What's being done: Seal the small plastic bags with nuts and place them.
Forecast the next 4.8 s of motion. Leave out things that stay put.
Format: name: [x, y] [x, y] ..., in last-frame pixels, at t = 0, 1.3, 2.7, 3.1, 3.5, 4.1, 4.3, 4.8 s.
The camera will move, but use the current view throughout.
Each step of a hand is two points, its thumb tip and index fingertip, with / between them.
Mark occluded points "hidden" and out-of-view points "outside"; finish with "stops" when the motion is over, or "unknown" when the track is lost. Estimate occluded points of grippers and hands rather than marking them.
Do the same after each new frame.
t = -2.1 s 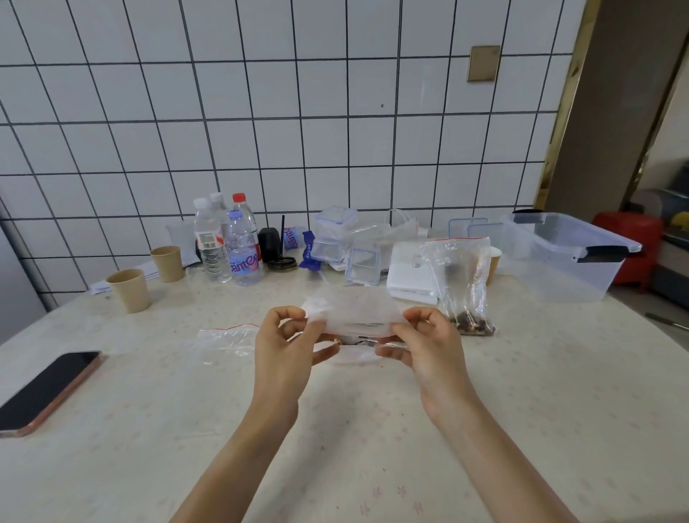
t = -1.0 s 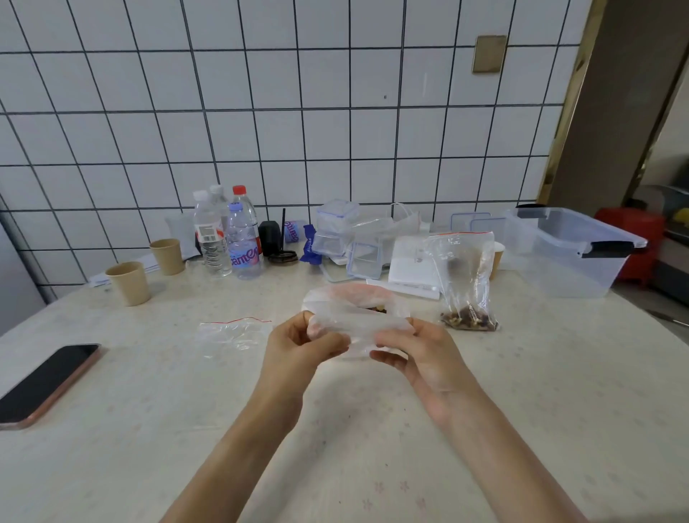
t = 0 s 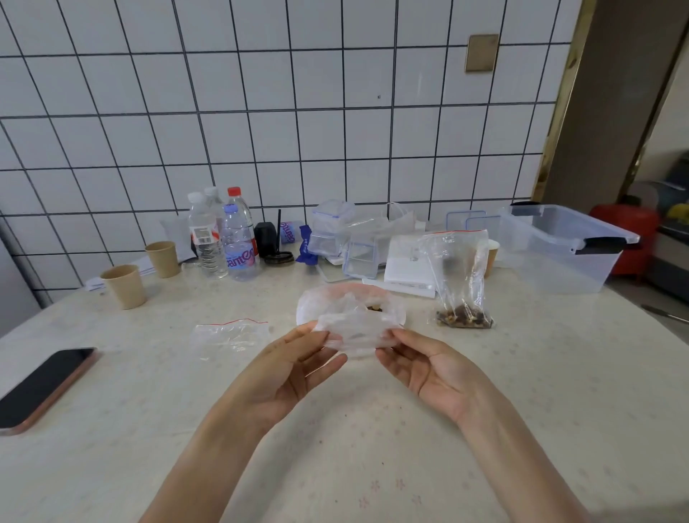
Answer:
small translucent plastic bag: [355, 329] [364, 384] [363, 395] stops
metal spoon: [363, 335] [363, 335] [374, 335] [380, 317] [384, 323] [380, 328] [377, 328] [372, 325]
wide pinkish plastic bag of mixed nuts: [351, 305] [351, 305] [351, 305] [350, 315] [350, 312] [348, 319] stops
left hand: [329, 336]/[331, 327] [356, 395]/[348, 374] [311, 320]/[286, 328] [325, 310]/[317, 322] [321, 310]/[328, 312] [311, 309]/[321, 303] stops
right hand: [390, 336]/[382, 332] [392, 374]/[372, 368] [396, 340]/[411, 342] [397, 302]/[411, 323] [401, 306]/[416, 331] [382, 314]/[374, 330] [383, 315]/[375, 329] [380, 318]/[368, 326]

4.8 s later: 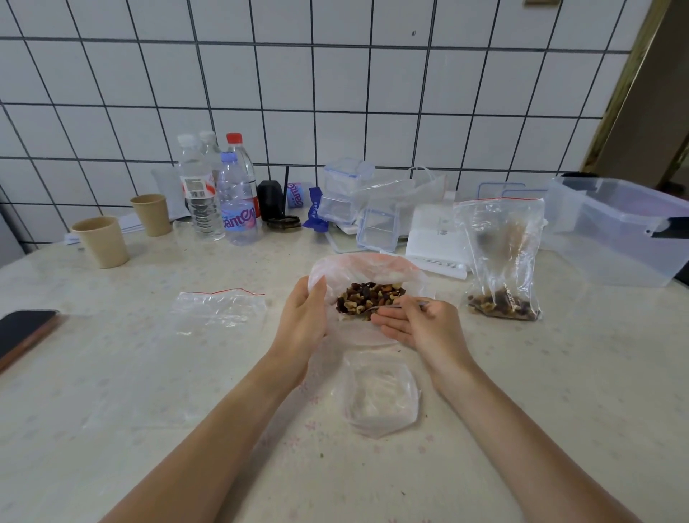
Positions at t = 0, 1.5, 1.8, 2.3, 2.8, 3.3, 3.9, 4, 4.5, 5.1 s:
metal spoon: [392, 306] [430, 310] [440, 366] [443, 328] [394, 306] [383, 302] [393, 302] [398, 298] [438, 309] [454, 373]
left hand: [318, 275]/[335, 279] [367, 359]/[364, 362] [372, 360]/[375, 361] [375, 345]/[371, 345] [323, 282]/[295, 281] [332, 283]/[331, 280] [318, 275]/[312, 267] [324, 275]/[309, 264] [354, 284]/[353, 284] [380, 359]/[379, 364]
right hand: [402, 299]/[386, 307] [475, 297]/[453, 309] [472, 341]/[452, 357] [483, 309]/[461, 322] [398, 291]/[385, 309] [396, 294]/[383, 303] [410, 293]/[396, 300] [414, 291]/[399, 298] [475, 296]/[455, 308] [483, 354]/[468, 368]

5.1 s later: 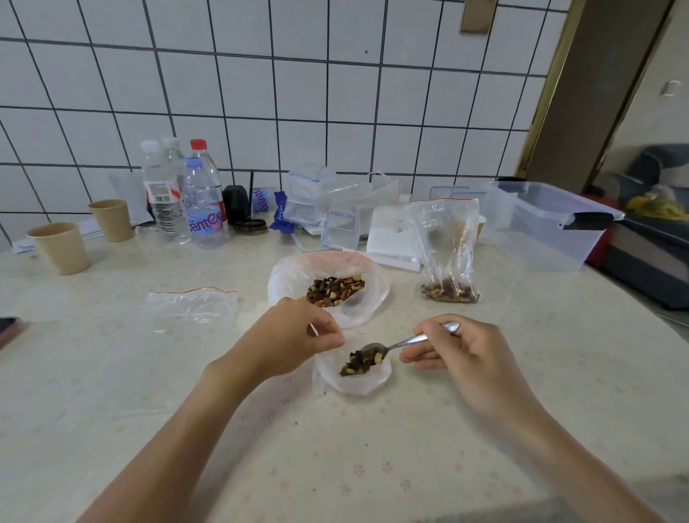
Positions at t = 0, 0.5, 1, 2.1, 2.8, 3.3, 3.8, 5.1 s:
metal spoon: [405, 343] [410, 340] [373, 295] [350, 292] [356, 288] [401, 284] [385, 346] [343, 296]
left hand: [344, 339]/[344, 344] [341, 334]/[341, 335] [295, 266]/[269, 261] [296, 280]/[299, 273] [294, 262]/[273, 256] [330, 290]/[313, 309] [338, 331]/[337, 334] [291, 279]/[284, 301]
right hand: [428, 325]/[416, 338] [431, 325]/[422, 340] [394, 280]/[381, 294] [363, 283]/[356, 291] [369, 279]/[358, 288] [423, 271]/[414, 282] [401, 334]/[396, 347] [351, 284]/[344, 294]

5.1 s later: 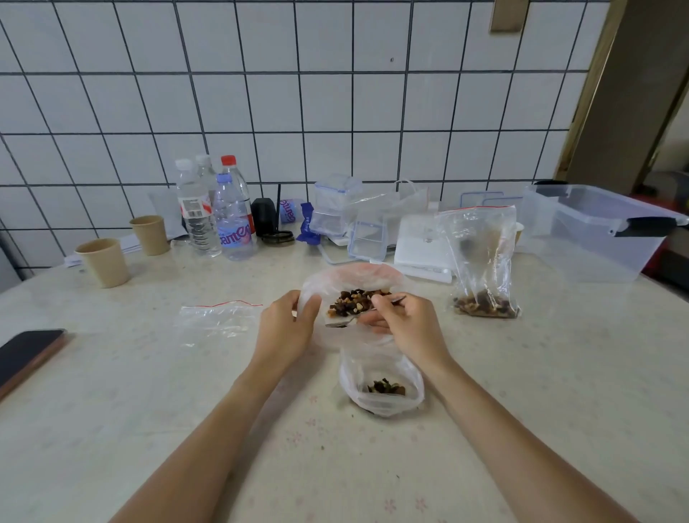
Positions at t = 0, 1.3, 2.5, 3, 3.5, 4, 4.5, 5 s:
metal spoon: [370, 311] [380, 304] [433, 377] [424, 317] [379, 305] [377, 308] [376, 301] [381, 299]
left hand: [317, 293]/[310, 315] [303, 285]/[307, 283] [374, 348]/[370, 350] [347, 299]/[338, 307] [323, 295]/[307, 300] [330, 292]/[333, 288] [332, 291]/[331, 284] [319, 290]/[331, 290]
right hand: [378, 298]/[371, 308] [395, 297]/[385, 303] [450, 380]/[442, 385] [447, 303]/[438, 311] [387, 290]/[383, 302] [388, 297]/[382, 310] [391, 288]/[379, 303] [394, 289]/[389, 295]

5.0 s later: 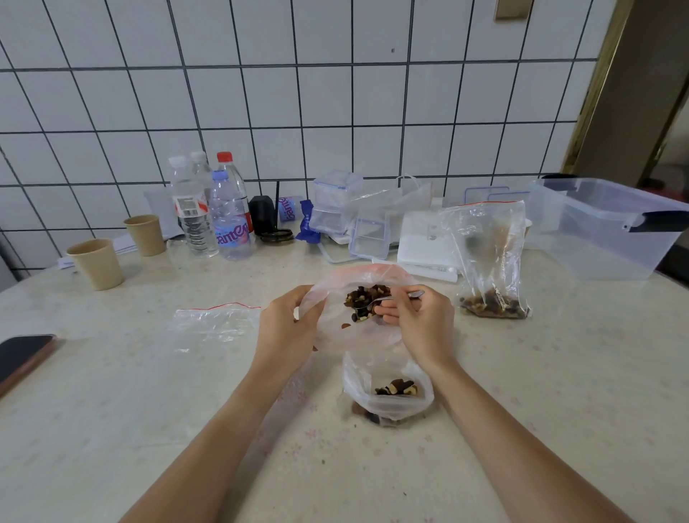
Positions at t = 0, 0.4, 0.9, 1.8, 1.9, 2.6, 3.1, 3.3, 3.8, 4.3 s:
metal spoon: [384, 300] [385, 299] [395, 302] [420, 384] [406, 398] [422, 296] [382, 313] [382, 313] [382, 310] [382, 308]
left hand: [319, 292]/[331, 292] [310, 293]/[320, 286] [323, 283]/[296, 265] [375, 342]/[377, 353] [379, 338]/[381, 348] [335, 287]/[316, 299] [338, 326]/[321, 328] [333, 342]/[329, 323] [331, 329]/[332, 304] [333, 325]/[335, 300]
right hand: [398, 290]/[393, 296] [394, 293]/[386, 298] [407, 293]/[398, 299] [430, 373]/[424, 385] [421, 400]/[413, 398] [445, 275]/[435, 293] [392, 285]/[390, 310] [395, 288]/[391, 312] [388, 286]/[387, 307] [388, 287]/[388, 305]

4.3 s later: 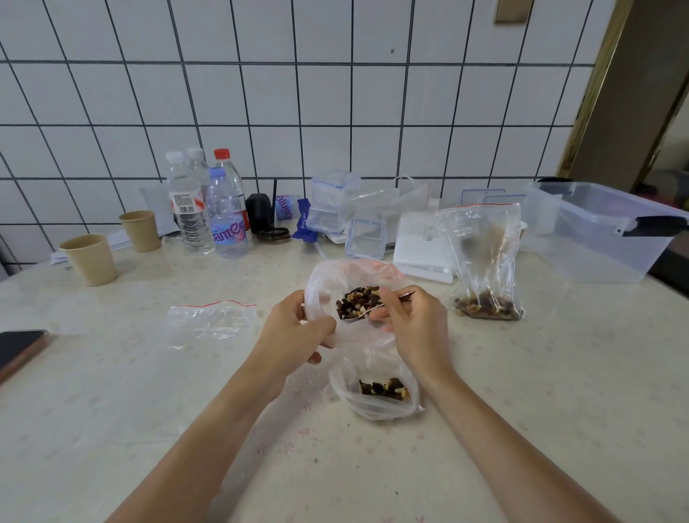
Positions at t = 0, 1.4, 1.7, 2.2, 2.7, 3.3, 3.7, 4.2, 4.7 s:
metal spoon: [378, 307] [390, 305] [397, 298] [442, 329] [409, 377] [437, 335] [393, 297] [383, 304] [373, 305]
left hand: [328, 324]/[331, 299] [309, 291]/[302, 288] [314, 285]/[284, 275] [356, 302]/[351, 306] [371, 344]/[370, 357] [365, 331]/[358, 335] [317, 284]/[294, 270] [332, 295]/[319, 283] [324, 278]/[328, 268]
right hand: [384, 287]/[383, 305] [404, 291]/[396, 306] [411, 283]/[400, 297] [467, 305]/[457, 326] [423, 376]/[415, 382] [458, 312]/[449, 328] [408, 273]/[403, 293] [391, 280]/[393, 304] [384, 292]/[379, 303]

